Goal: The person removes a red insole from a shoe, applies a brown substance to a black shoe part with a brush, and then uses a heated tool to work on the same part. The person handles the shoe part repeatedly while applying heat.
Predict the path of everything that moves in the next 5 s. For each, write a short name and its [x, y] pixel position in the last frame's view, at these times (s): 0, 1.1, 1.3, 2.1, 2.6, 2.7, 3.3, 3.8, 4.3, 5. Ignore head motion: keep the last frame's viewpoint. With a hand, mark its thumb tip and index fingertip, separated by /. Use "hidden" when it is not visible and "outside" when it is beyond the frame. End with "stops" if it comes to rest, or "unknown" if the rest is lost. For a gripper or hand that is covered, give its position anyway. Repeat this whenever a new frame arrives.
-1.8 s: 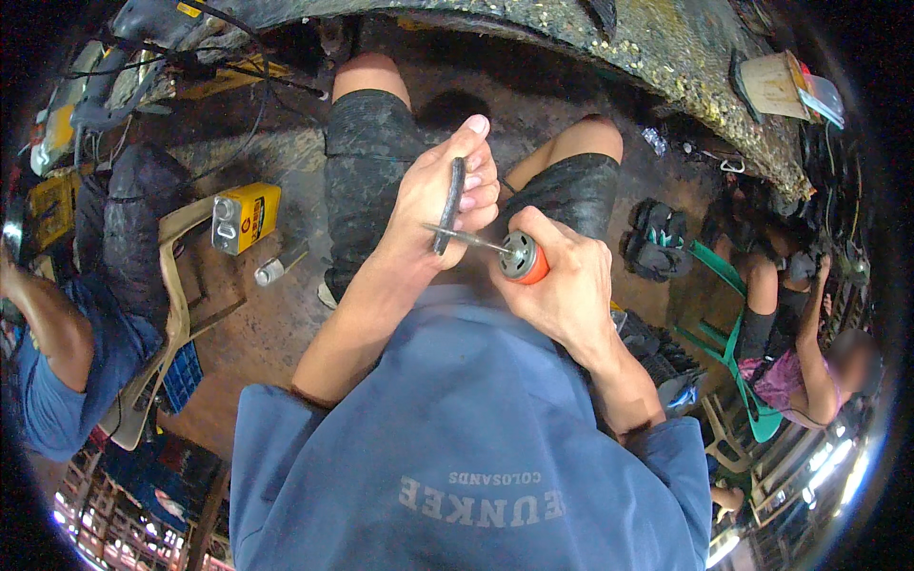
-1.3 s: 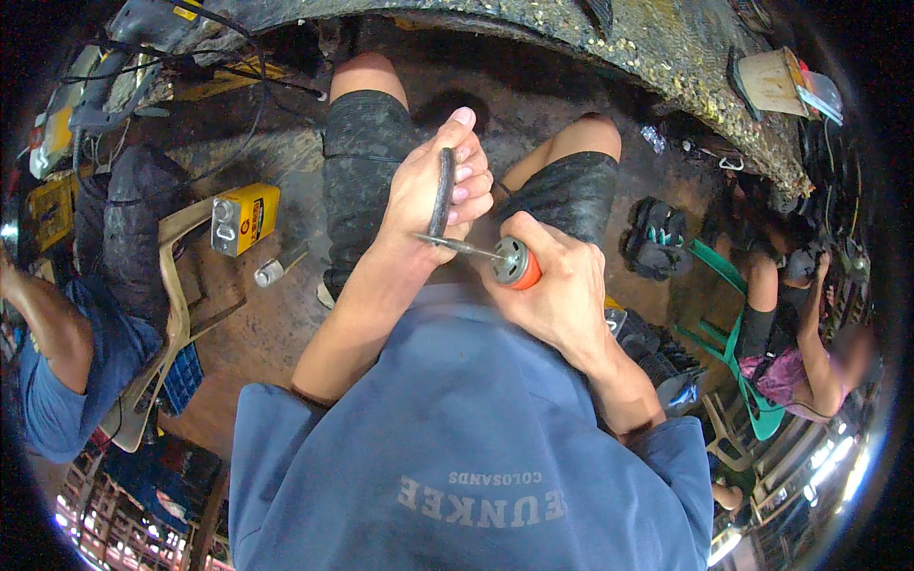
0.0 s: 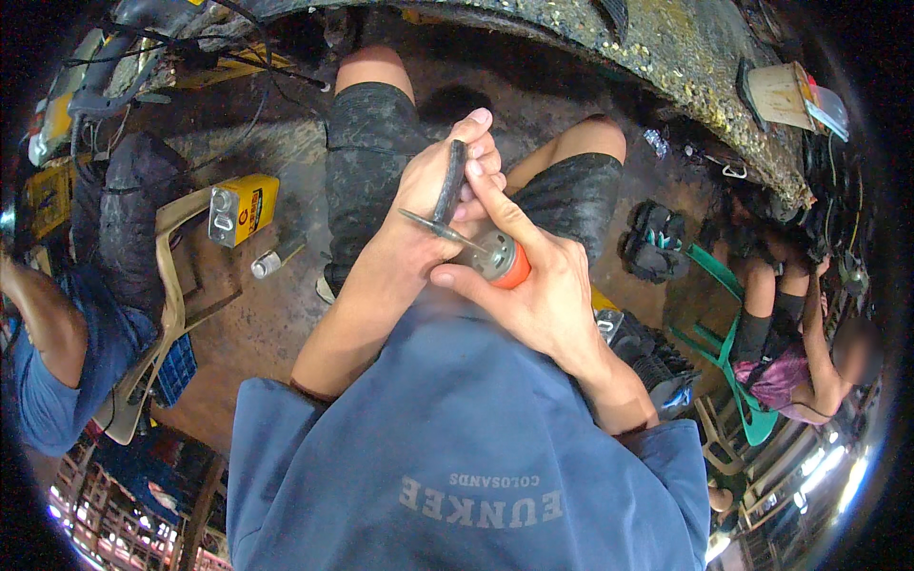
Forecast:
orange rotary tool: [501, 260] [510, 263] [508, 257] [513, 261] [512, 258] [511, 260] [515, 256] [509, 263] [555, 230] [568, 200]
black rubber sole piece: [451, 183] [458, 186] [457, 183] [458, 187] [461, 194] [461, 195] [461, 196] [463, 194] [472, 194] [487, 194]
left hand: [481, 109]/[467, 153] [492, 112]/[477, 154] [489, 112]/[475, 152] [485, 111]/[480, 149] [484, 111]/[476, 153] [486, 112]/[478, 151] [485, 113]/[478, 149] [487, 114]/[478, 151] [498, 118]/[480, 128] [489, 146]/[479, 166]
right hand: [450, 282]/[478, 172] [456, 284]/[485, 175] [456, 279]/[486, 172] [457, 280]/[484, 173] [458, 277]/[486, 171] [459, 279]/[487, 171] [461, 278]/[487, 172] [462, 286]/[487, 177] [495, 245]/[524, 170] [511, 185]/[533, 178]

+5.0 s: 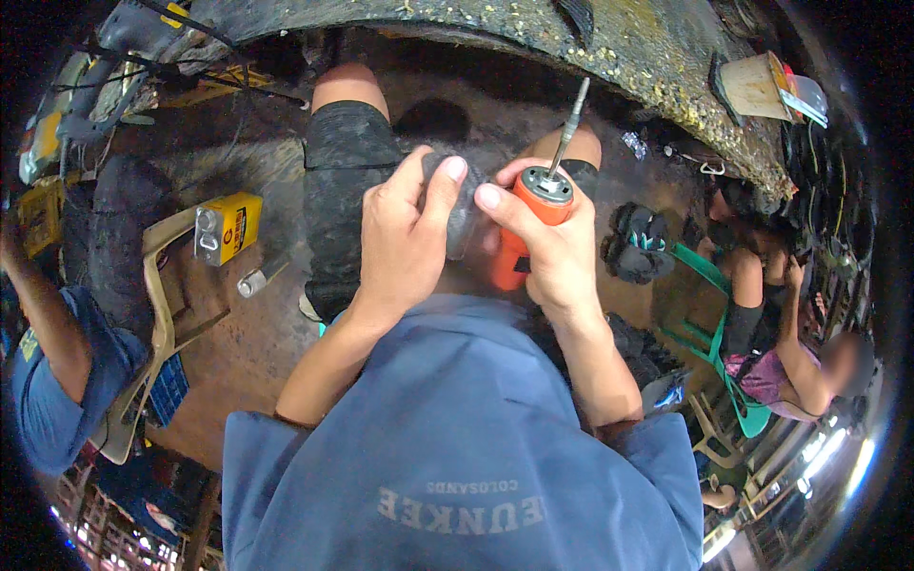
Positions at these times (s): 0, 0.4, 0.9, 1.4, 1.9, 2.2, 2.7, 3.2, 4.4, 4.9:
orange rotary tool: [537, 208] [529, 219] [517, 227] [520, 235] [524, 242] [515, 256] [519, 241] [496, 266] [524, 229] [523, 237]
black rubber sole piece: [457, 207] [445, 199] [444, 201] [439, 202] [432, 200] [426, 195] [436, 197] [439, 194] [429, 188] [422, 211]
left hand: [456, 160]/[448, 180] [436, 149]/[443, 176] [437, 150]/[438, 178] [426, 145]/[432, 179] [414, 142]/[422, 175] [409, 137]/[427, 172] [423, 140]/[429, 174] [429, 144]/[434, 178] [433, 164]/[472, 147] [435, 168]/[470, 159]
right hand: [479, 198]/[502, 189] [469, 223]/[512, 205] [463, 231]/[503, 214] [470, 241]/[503, 221] [476, 243]/[512, 223] [469, 256]/[501, 233] [466, 252]/[503, 229] [449, 278]/[482, 249] [457, 239]/[492, 182] [457, 244]/[484, 193]

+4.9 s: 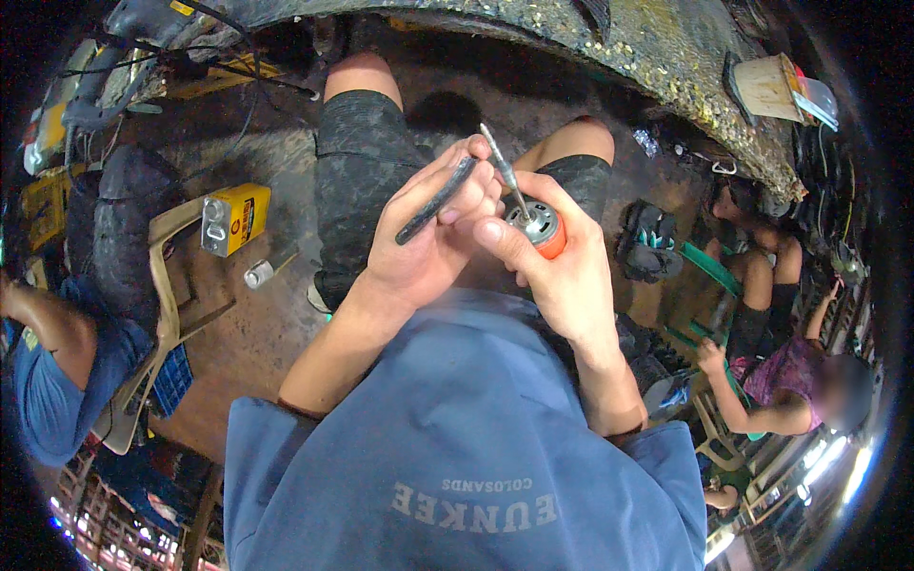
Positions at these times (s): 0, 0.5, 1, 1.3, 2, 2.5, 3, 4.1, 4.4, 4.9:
orange rotary tool: [538, 230] [513, 235] [510, 236] [512, 237] [510, 235] [511, 237] [508, 242] [506, 252] [493, 266] [507, 252]
left hand: [451, 157]/[487, 148] [426, 160]/[475, 147] [428, 159]/[474, 154] [433, 159]/[478, 155] [434, 156]/[476, 153] [435, 155]/[474, 154] [441, 154]/[481, 149] [444, 156]/[489, 145] [449, 153]/[481, 149] [427, 162]/[458, 167]
right hand: [472, 235]/[499, 185] [456, 240]/[492, 159] [451, 241]/[489, 160] [449, 243]/[490, 160] [451, 242]/[490, 160] [451, 246]/[491, 157] [447, 257]/[486, 158] [449, 276]/[492, 166] [447, 290]/[496, 165] [448, 273]/[504, 149]

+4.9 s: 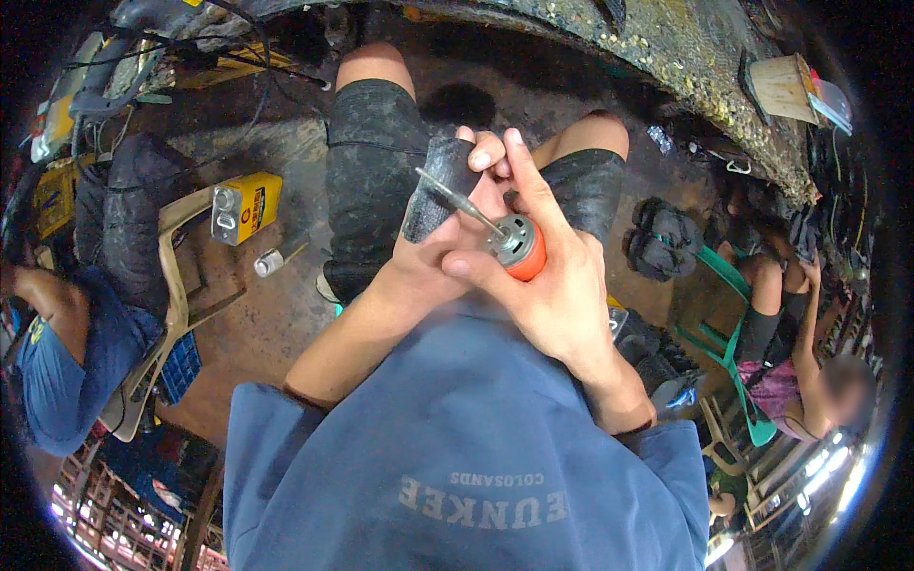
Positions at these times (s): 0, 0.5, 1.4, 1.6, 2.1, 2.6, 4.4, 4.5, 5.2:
orange rotary tool: [518, 246] [513, 244] [509, 269] [513, 264] [521, 252] [507, 272] [535, 238] stops
black rubber sole piece: [440, 188] [446, 190] [453, 193] [459, 192] [458, 194] [460, 195] [461, 199] stops
left hand: [437, 152]/[469, 157] [450, 149]/[475, 158] [449, 166]/[486, 153] [459, 155]/[491, 160] [463, 146]/[497, 168] [477, 155]/[503, 172] [477, 147]/[516, 156] [478, 148]/[515, 158] [474, 137]/[495, 177]
right hand: [458, 265]/[517, 140] [451, 265]/[514, 140] [456, 290]/[527, 153] [457, 286]/[532, 156] [456, 274]/[518, 146] [466, 296]/[524, 170] [470, 253]/[523, 153] [468, 255]/[523, 154] [464, 258]/[517, 161]

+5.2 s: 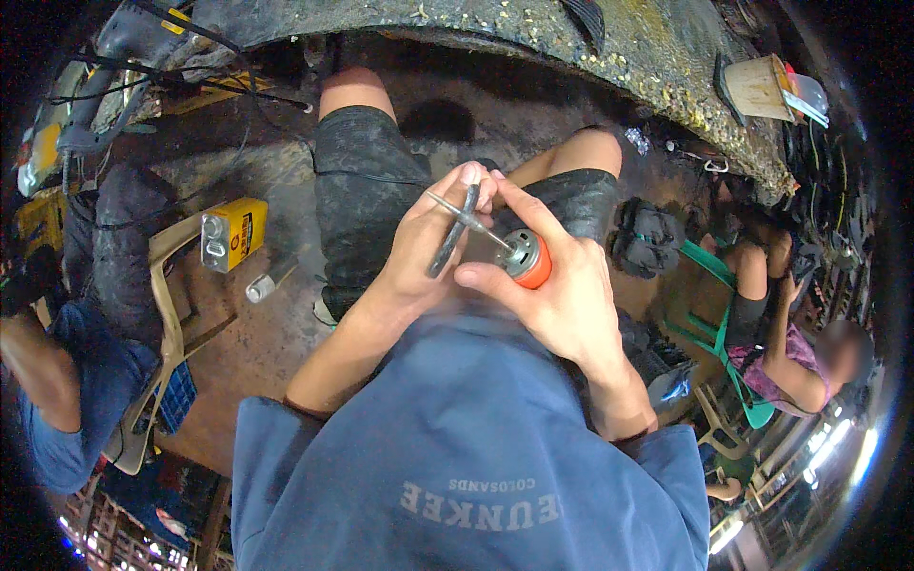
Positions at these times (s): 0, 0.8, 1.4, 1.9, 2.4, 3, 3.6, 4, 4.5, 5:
orange rotary tool: [526, 258] [518, 276] [564, 257] [576, 249] [627, 226] [555, 231] [535, 256] [549, 242] [521, 269] [517, 276]
black rubber sole piece: [456, 230] [461, 232] [454, 213] [473, 222] [483, 189] [478, 194] [480, 185] stops
left hand: [464, 165]/[486, 202] [470, 167]/[499, 194] [418, 140]/[458, 155] [459, 214]/[443, 199] [440, 200]/[464, 181] [447, 201]/[456, 197] [448, 192]/[462, 183] [451, 192]/[462, 185] [446, 193]/[454, 177] [446, 190]/[459, 176]
right hand: [462, 281]/[505, 184] [466, 301]/[507, 200] [492, 279]/[518, 196] [495, 273]/[532, 221] [545, 214]/[589, 191] [490, 236]/[542, 216] [477, 261]/[526, 237] [488, 250]/[536, 226] [471, 274]/[517, 250] [469, 280]/[514, 253]

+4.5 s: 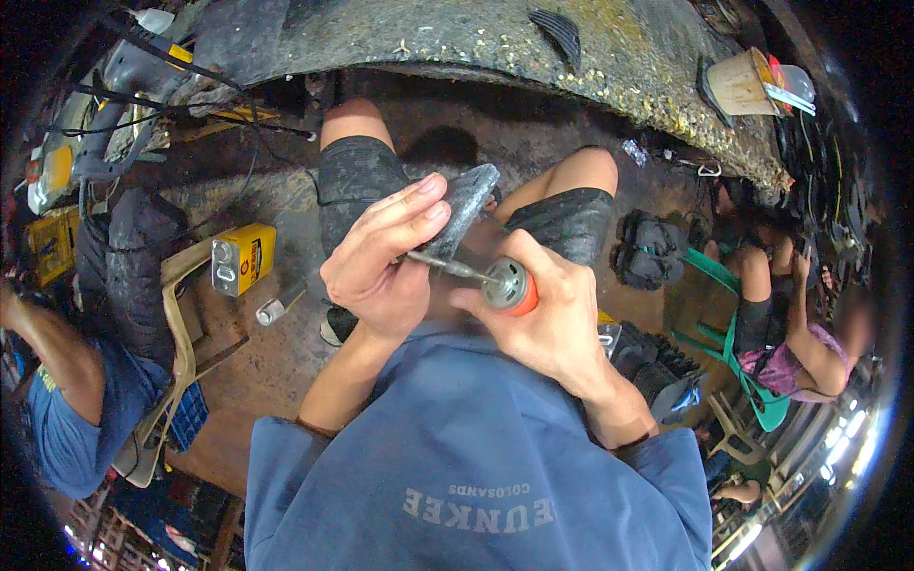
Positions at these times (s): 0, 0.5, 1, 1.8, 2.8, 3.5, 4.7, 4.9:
orange rotary tool: [510, 287] [507, 294] [541, 259] [624, 175] [618, 87] [623, 89] [560, 237] [550, 233]
black rubber sole piece: [458, 211] [460, 208] [456, 232] [403, 163] hidden outside stops
black rubber sole piece: [558, 36] [558, 36] [558, 36] [558, 36] [558, 36] [550, 42] [446, 186] [429, 200]
left hand: [433, 219]/[438, 204] [434, 216]/[443, 203] [413, 221]/[376, 202] [394, 168]/[395, 142] [453, 12]/outside [540, 60]/[537, 10] [423, 163]/[423, 119] [409, 159]/[422, 117]
right hand: [463, 294]/[505, 269] [461, 300]/[503, 273] [480, 281]/[524, 249] [581, 141]/[606, 142] [599, 62]/[624, 47] [603, 67]/[628, 47] [499, 261]/[513, 199] [486, 264]/[508, 207]

